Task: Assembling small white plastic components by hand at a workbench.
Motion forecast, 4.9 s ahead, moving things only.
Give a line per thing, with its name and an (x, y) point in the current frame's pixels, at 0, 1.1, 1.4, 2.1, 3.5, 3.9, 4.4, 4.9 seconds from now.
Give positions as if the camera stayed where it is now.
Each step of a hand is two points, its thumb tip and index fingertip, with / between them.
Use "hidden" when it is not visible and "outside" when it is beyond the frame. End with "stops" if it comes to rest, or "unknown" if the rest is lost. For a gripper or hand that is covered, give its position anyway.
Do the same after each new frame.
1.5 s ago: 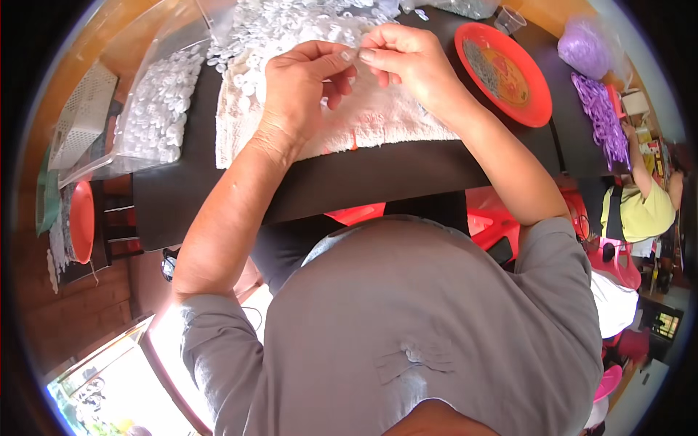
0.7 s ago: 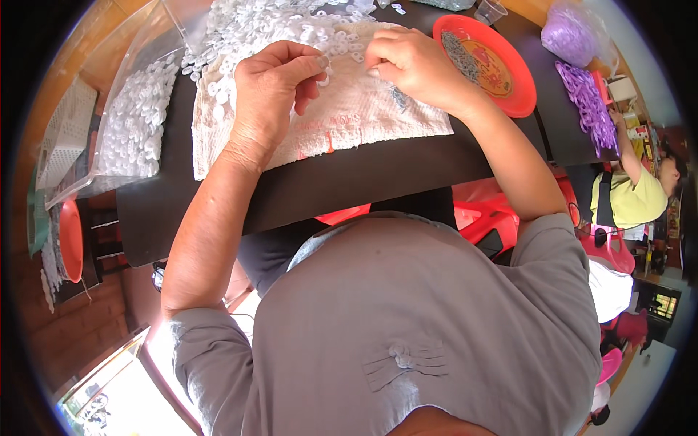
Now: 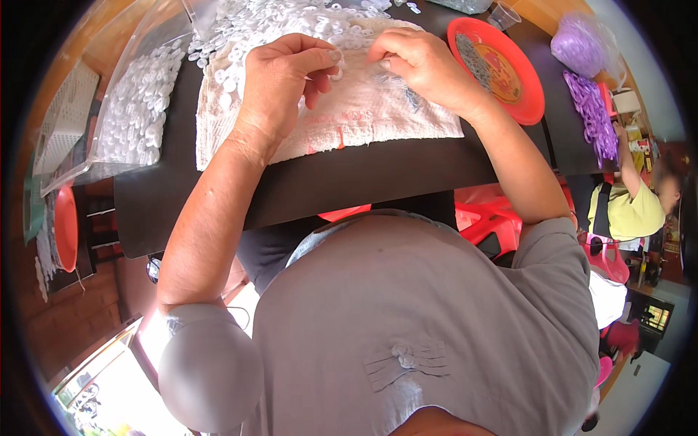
small metal pin: hidden hidden (364, 47) (335, 40) (332, 45) (334, 46) hidden hidden
right hand: (386, 64)/(380, 59) (393, 76)/(387, 74) (376, 53)/(372, 49) (351, 42)/(338, 33) (345, 48)/(337, 34) (346, 48)/(346, 45) (341, 55)/(337, 55) (346, 45)/(346, 48)

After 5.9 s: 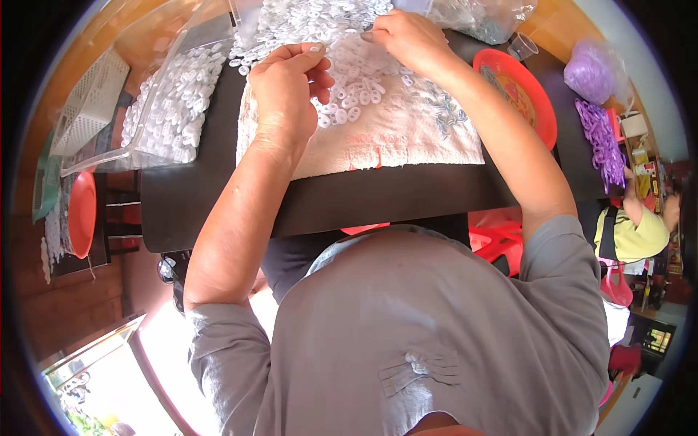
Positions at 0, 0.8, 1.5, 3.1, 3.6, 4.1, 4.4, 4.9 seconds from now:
small white plastic oval piece: (324, 48) (323, 49) (323, 47) (356, 66) (358, 67) (358, 69) (361, 77) (357, 76)
white plastic two-hole cap: hidden hidden hidden (363, 77) (366, 77) (366, 79) (371, 80) (386, 76)
left hand: (316, 50)/(321, 54) (316, 50)/(321, 54) (317, 49)/(319, 53) (353, 66)/(359, 64) (355, 65)/(359, 66) (355, 66)/(358, 66) (356, 66)/(359, 68) (349, 64)/(354, 67)
right hand: (383, 43)/(381, 37) (360, 54)/(364, 46) (364, 49)/(355, 39) (378, 79)/(369, 67) (378, 80)/(373, 67) (379, 82)/(375, 70) (384, 81)/(382, 73) (398, 76)/(390, 74)

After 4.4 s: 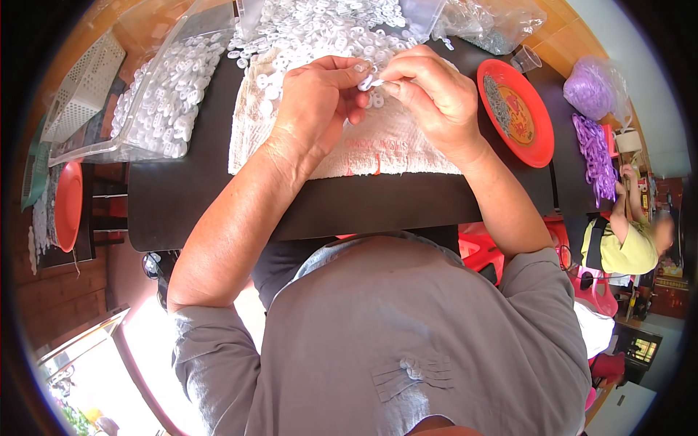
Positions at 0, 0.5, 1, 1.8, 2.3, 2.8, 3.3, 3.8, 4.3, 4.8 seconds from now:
small white plastic oval piece: (365, 78) (361, 77) (360, 75) (359, 84) (361, 84) (349, 65) (358, 67) (344, 60) (349, 64) (360, 68)
white plastic two-hole cap: (376, 83) (392, 80) (388, 97) (382, 127) stops
left hand: (362, 67)/(364, 69) (355, 64)/(359, 68) (351, 63)/(357, 67) (351, 68)/(360, 70) (352, 79)/(356, 82) (336, 60)/(345, 69) (345, 60)/(351, 69) (331, 55)/(340, 62) (335, 56)/(343, 63) (344, 60)/(350, 64)
right hand: (390, 85)/(390, 77) (405, 81)/(397, 78) (394, 153)/(385, 145) (380, 86)/(373, 75) (414, 61)/(417, 53) (453, 35)/(453, 34) (410, 107)/(406, 101) (430, 71)/(427, 69) (407, 86)/(398, 85) (402, 83)/(401, 77)

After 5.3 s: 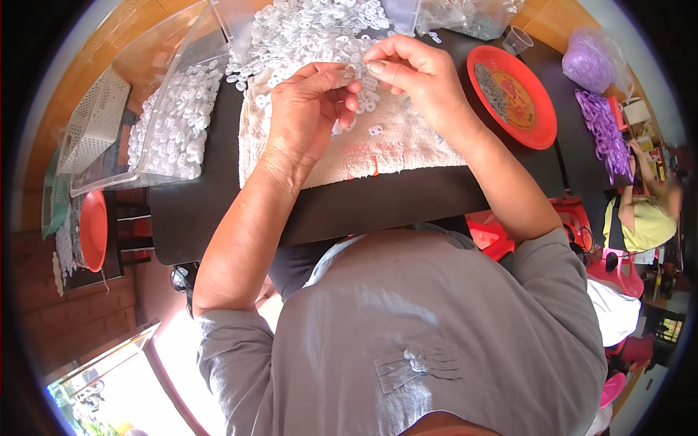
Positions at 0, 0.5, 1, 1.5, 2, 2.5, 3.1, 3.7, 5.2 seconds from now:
small white plastic oval piece: (354, 72) (358, 82) (356, 76) (358, 78) (357, 78) (358, 79) (360, 79) (364, 80) (380, 95)
white plastic two-hole cap: (365, 68) (363, 78) (384, 62) (379, 68) (376, 68) (377, 67) (378, 67) (370, 69) (384, 86)
left hand: (342, 72)/(345, 70) (355, 82)/(357, 83) (349, 77)/(354, 80) (354, 77)/(354, 80) (355, 79)/(354, 82) (355, 80)/(355, 83) (357, 80)/(354, 84) (360, 80)/(359, 84) (385, 110)/(378, 80)
right hand: (374, 68)/(369, 64) (372, 79)/(373, 76) (389, 64)/(388, 63) (389, 71)/(377, 57) (387, 73)/(377, 59) (385, 74)/(380, 61) (387, 74)/(379, 58) (382, 73)/(374, 63) (394, 83)/(397, 101)

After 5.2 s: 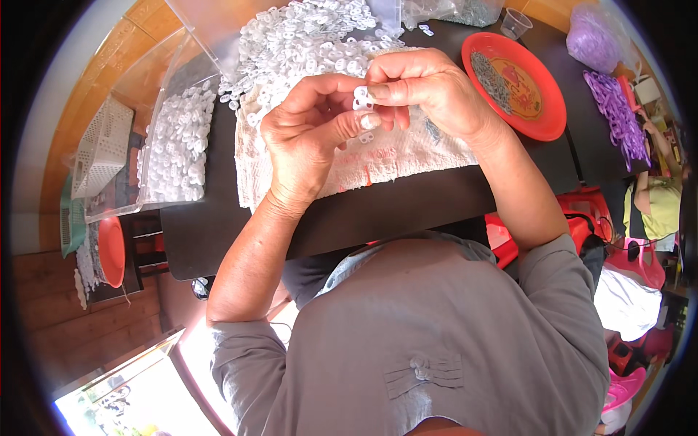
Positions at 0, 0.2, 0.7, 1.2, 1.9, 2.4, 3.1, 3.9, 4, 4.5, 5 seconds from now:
small white plastic oval piece: (361, 104) (356, 103) (354, 103) (357, 87) (384, 122) (381, 116) (376, 107) (381, 106) (347, 91) hidden hidden
white plastic two-hole cap: (362, 94) (357, 94) (354, 98) (358, 82) (384, 122) (381, 116) (376, 107) (381, 106) (347, 91) hidden hidden
left hand: (369, 118)/(357, 88) (364, 116)/(353, 86) (364, 117)/(352, 90) (352, 101)/(346, 78) (348, 94)/(344, 80) (348, 94)/(344, 82) (378, 124)/(375, 96) (375, 121)/(370, 98) (347, 109)/(335, 86) (141, 111)/(131, 97) (387, 89)/(386, 88)
right hand: (373, 89)/(381, 107) (368, 88)/(377, 109) (366, 93)/(377, 116) (373, 89)/(380, 90) (404, 124)/(398, 117) (402, 127)/(396, 122) (384, 102)/(397, 119) (392, 95)/(389, 107) (392, 81)/(390, 96) (440, 35)/(425, 51) (436, 34)/(429, 46)

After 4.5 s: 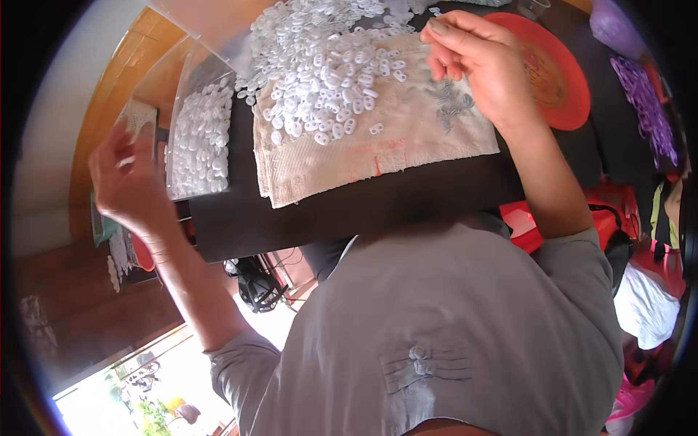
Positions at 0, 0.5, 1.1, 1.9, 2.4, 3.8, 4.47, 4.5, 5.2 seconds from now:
small white plastic oval piece: hidden hidden hidden (390, 45) hidden (382, 62) (389, 69) stops
left hand: (154, 125)/(143, 115) (394, 78)/(393, 77) (387, 99)/(390, 94) (382, 55)/(385, 65) (361, 126)/(359, 120) (371, 64)/(374, 61) (375, 70)/(379, 67) stops
right hand: (435, 23)/(424, 40) (433, 22)/(427, 35) (418, 31)/(427, 53) (406, 49)/(409, 55) (400, 59)/(407, 66) (406, 56)/(397, 55) (402, 61)/(391, 56) (402, 61)/(391, 57) (402, 65)/(394, 64)

